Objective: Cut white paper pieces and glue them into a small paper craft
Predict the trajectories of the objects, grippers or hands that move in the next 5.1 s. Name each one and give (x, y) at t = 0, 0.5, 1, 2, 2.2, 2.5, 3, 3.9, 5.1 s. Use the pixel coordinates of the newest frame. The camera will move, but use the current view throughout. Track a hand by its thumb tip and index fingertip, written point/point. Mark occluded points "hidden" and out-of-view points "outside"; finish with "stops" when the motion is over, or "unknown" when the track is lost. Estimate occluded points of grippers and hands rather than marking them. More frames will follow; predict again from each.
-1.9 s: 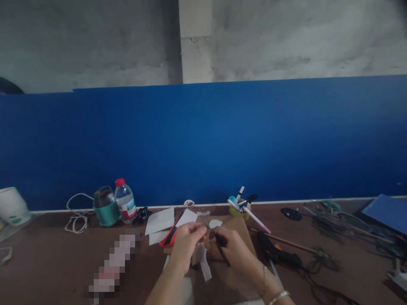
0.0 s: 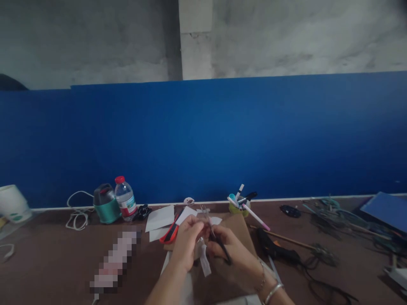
right hand: (205, 245)/(205, 240) (205, 244)/(208, 244) (205, 244)/(209, 243) (201, 241)/(205, 240) (201, 241)/(205, 239) (200, 240)/(204, 239) (202, 238)/(205, 240) (207, 242)/(214, 245) (206, 242)/(213, 246)

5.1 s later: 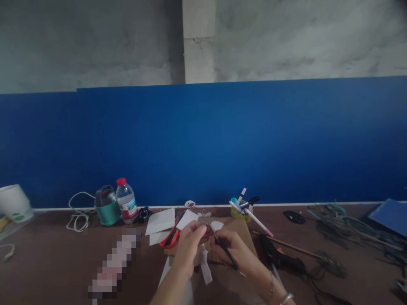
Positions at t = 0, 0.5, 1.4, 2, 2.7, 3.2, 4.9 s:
black-handled scissors: (221, 243) (220, 243) (220, 245) (219, 244) (219, 244) (219, 245) (223, 235)
left hand: (209, 225)/(206, 231) (208, 228)/(204, 233) (208, 227)/(205, 235) (208, 228)/(204, 236) (209, 228)/(203, 235) (208, 232)/(203, 236) (208, 229)/(205, 242)
right hand: (207, 247)/(215, 251) (207, 249)/(214, 252) (209, 257)/(216, 257) (207, 256)/(213, 257) (207, 259)/(215, 259) (207, 257)/(216, 263) (211, 240)/(215, 242)

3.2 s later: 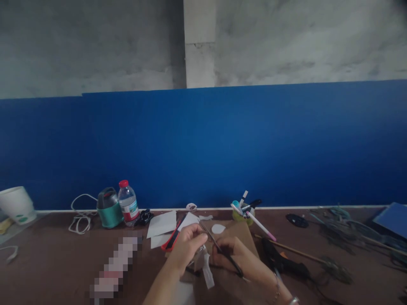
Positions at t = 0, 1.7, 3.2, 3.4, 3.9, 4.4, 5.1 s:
black-handled scissors: (221, 249) (224, 239) (220, 247) stops
right hand: (209, 262)/(218, 268) (213, 244)/(216, 246) (207, 251)/(210, 252) (206, 251)/(212, 253) (208, 252)/(215, 257) (207, 251)/(217, 258) (204, 249)/(213, 254)

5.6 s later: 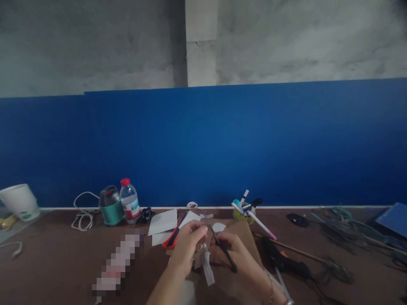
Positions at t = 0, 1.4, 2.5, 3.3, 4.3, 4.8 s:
black-handled scissors: (220, 244) (219, 246) (222, 247) (215, 255) (213, 262) (212, 266)
small clear plastic piece: (209, 227) (208, 232) (209, 234) (203, 224) (208, 236) (209, 232)
left hand: (208, 228)/(204, 233) (207, 231)/(204, 236) (209, 232)/(206, 237) (200, 219)/(203, 224) (206, 234)/(210, 240) (210, 230)/(207, 236)
right hand: (207, 251)/(213, 253) (208, 256)/(214, 255) (208, 256)/(216, 257) (211, 259)/(215, 251) unknown

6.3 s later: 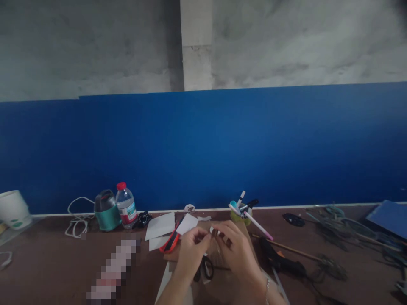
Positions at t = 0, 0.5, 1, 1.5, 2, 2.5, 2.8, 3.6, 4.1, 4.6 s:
right hand: (219, 236)/(211, 228) (215, 231)/(217, 235) (215, 231)/(218, 236) (216, 235)/(216, 235) (218, 240)/(211, 243) (217, 240)/(210, 241) (217, 245)/(210, 247) (218, 242)/(211, 244) (222, 231)/(220, 238) (227, 233)/(222, 236)

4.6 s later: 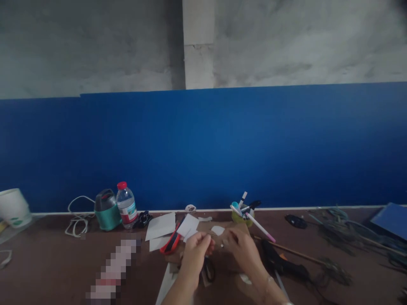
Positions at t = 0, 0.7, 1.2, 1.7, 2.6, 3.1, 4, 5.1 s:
small clear plastic piece: (216, 240) (216, 237) (216, 239) (220, 239) (223, 244) (222, 246) (224, 248) hidden
small rounded white paper cutout: (218, 230) (218, 230) (218, 230) (218, 230) (213, 222) (207, 231) (218, 237) (212, 240)
black hot glue gun: (280, 261) (280, 261) (280, 261) (280, 261) (280, 261) (280, 261) (274, 261) (236, 249)
left hand: (213, 234)/(213, 244) (215, 240)/(216, 242) (215, 240)/(214, 248) (215, 234)/(218, 243) (212, 226)/(211, 219) (206, 236)/(204, 224) (213, 242)/(213, 229) (212, 245)/(210, 233)
right hand: (229, 235)/(224, 238) (217, 238)/(220, 245) (218, 238)/(219, 242) (223, 233)/(225, 243) (230, 241)/(227, 242) (226, 243)/(222, 245) (285, 263)/(272, 249) (228, 251)/(226, 251)

